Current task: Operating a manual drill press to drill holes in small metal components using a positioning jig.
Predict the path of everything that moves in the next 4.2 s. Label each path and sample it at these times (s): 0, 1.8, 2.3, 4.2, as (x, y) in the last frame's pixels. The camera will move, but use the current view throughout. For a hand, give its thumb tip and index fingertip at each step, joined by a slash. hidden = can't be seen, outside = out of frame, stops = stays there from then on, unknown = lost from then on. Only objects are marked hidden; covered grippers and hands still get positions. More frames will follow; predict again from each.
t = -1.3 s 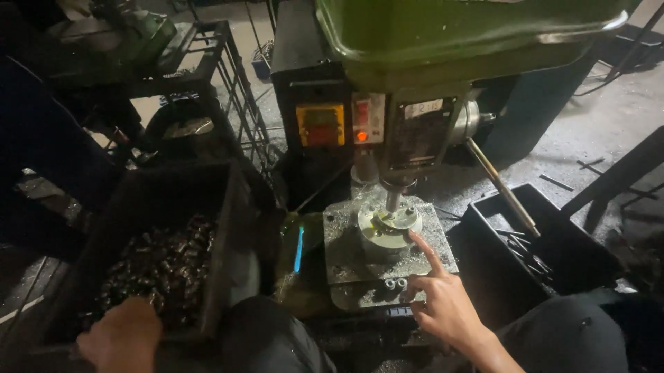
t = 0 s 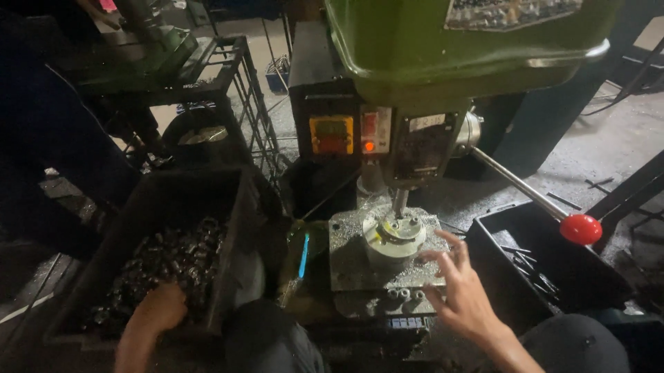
left hand: (179, 306)/(180, 318) (366, 239)/(388, 229) (366, 238)/(392, 226) (503, 315)/(517, 306)

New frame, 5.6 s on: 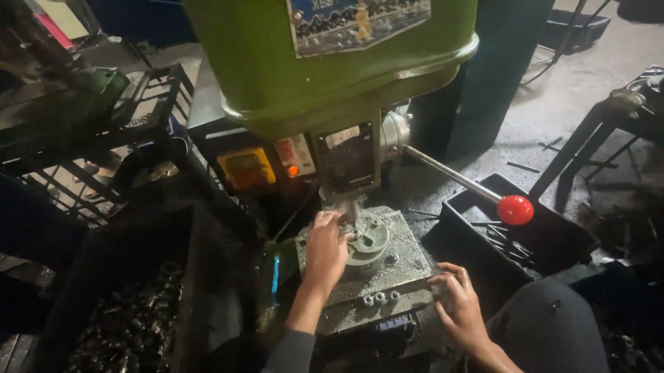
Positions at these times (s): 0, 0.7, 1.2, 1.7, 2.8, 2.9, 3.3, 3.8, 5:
blue toothbrush: (275, 274) (275, 274) (275, 274) (275, 274) (273, 264) (275, 264) (270, 272) (265, 271) (342, 257)
drill press feed handle with red knob: (460, 179) (460, 179) (460, 179) (460, 179) (460, 179) (460, 179) (460, 179) (460, 179) (428, 135)
left hand: (346, 234)/(349, 217) (349, 232)/(348, 216) (350, 231)/(351, 217) (351, 231)/(346, 219) (280, 285)/(266, 269) (285, 288)/(270, 267) (275, 305)/(265, 275) (267, 294)/(262, 273) (339, 282)/(337, 255)
right hand: (437, 300)/(429, 284) (433, 295)/(425, 295) (418, 295)/(412, 296) (394, 294)/(386, 290) (417, 336)/(401, 328) (417, 335)/(403, 328) (418, 339)/(402, 326) (419, 319)/(414, 314) (563, 143)/(531, 78)

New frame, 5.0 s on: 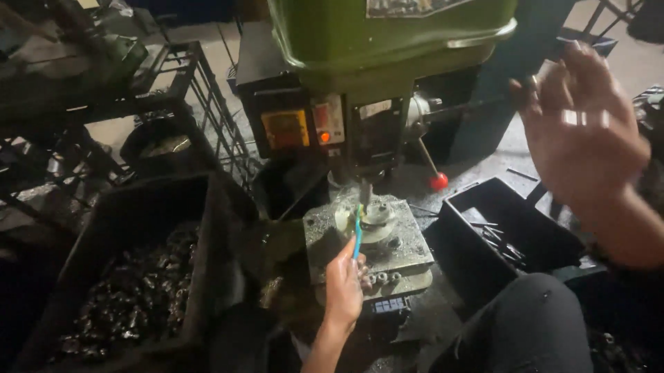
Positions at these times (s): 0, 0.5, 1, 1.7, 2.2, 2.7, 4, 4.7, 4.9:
blue toothbrush: (358, 235) (314, 227) (278, 241) (287, 247) (285, 252) stops
drill press feed handle with red knob: (477, 105) (470, 137) (454, 154) (428, 152) stops
left hand: (354, 258)/(353, 234) (318, 266)/(311, 232) (284, 269)/(270, 242) (290, 269)/(274, 245) (275, 255)/(257, 246) (187, 270)/(170, 255) (128, 302)/(101, 299) (172, 304)/(139, 305) (158, 309)/(136, 304)
right hand: (591, 126)/(568, 66) (504, 219)/(547, 174) (488, 234)/(538, 198) (399, 277)/(389, 272) (407, 279)/(388, 280) (410, 282)/(394, 285) (384, 272)/(387, 239) (412, 235)/(438, 223) (414, 231)/(417, 226)

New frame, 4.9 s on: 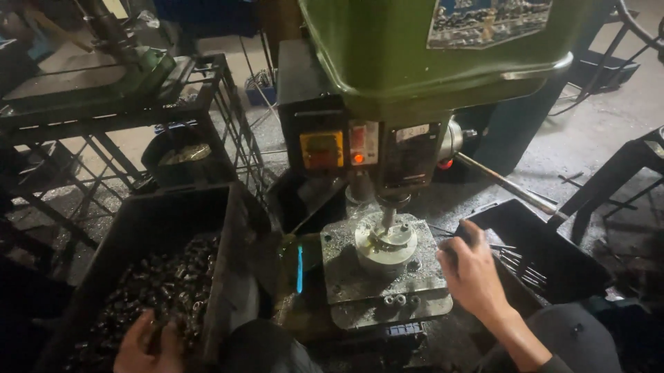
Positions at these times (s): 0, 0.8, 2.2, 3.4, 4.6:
small metal component: (156, 338) (174, 329) (314, 299) (300, 298) (385, 239)
left hand: (173, 322)/(151, 315) (174, 323)/(175, 308) (310, 307)/(317, 285) (294, 307)/(299, 285) (381, 245)/(392, 228)
right hand: (438, 255)/(440, 250) (408, 257)/(396, 227) (413, 267)/(423, 235) (342, 300)/(345, 252) (415, 288)/(427, 258)

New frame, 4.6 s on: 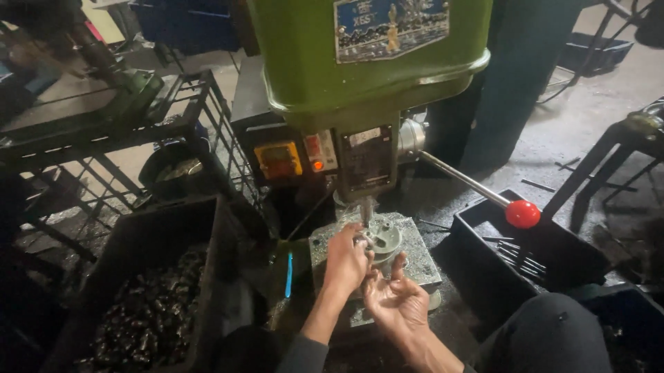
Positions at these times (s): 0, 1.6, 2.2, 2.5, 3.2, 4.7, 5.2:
small metal component: (361, 239) hidden (285, 285) stops
left hand: (357, 245)/(368, 228) (449, 337)/(451, 294) (296, 285)/(287, 270) (296, 283)/(284, 272) stops

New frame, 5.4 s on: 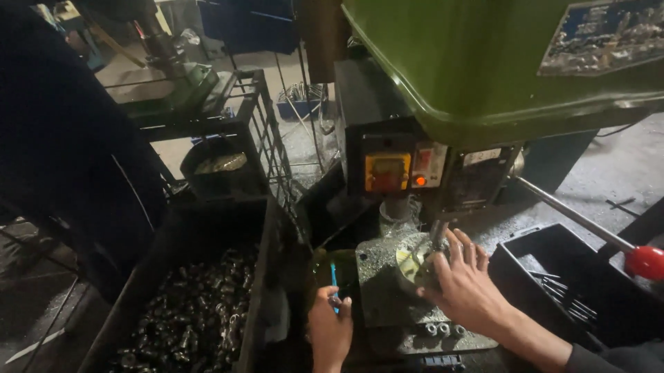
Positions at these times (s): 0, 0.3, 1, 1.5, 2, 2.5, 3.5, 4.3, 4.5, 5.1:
small metal component: (335, 301) (336, 301) (335, 301) (383, 272) (409, 251) (423, 249) (431, 253) stops
left hand: (347, 300)/(337, 289) (347, 299)/(337, 289) (342, 302)/(337, 288) (377, 280)/(383, 260) (404, 257)/(409, 229) (419, 255)/(421, 229) (434, 265)/(428, 229) (427, 260)/(428, 235) (417, 262)/(419, 236) (346, 305)/(328, 293)
right hand: (417, 290)/(432, 269) (432, 277)/(433, 264) (462, 263)/(467, 235) (494, 320)/(502, 319) (421, 321)/(439, 269) (467, 325)/(471, 300) (489, 315)/(498, 291) (490, 287)/(494, 271) (483, 285)/(481, 266) (495, 304)/(489, 292)

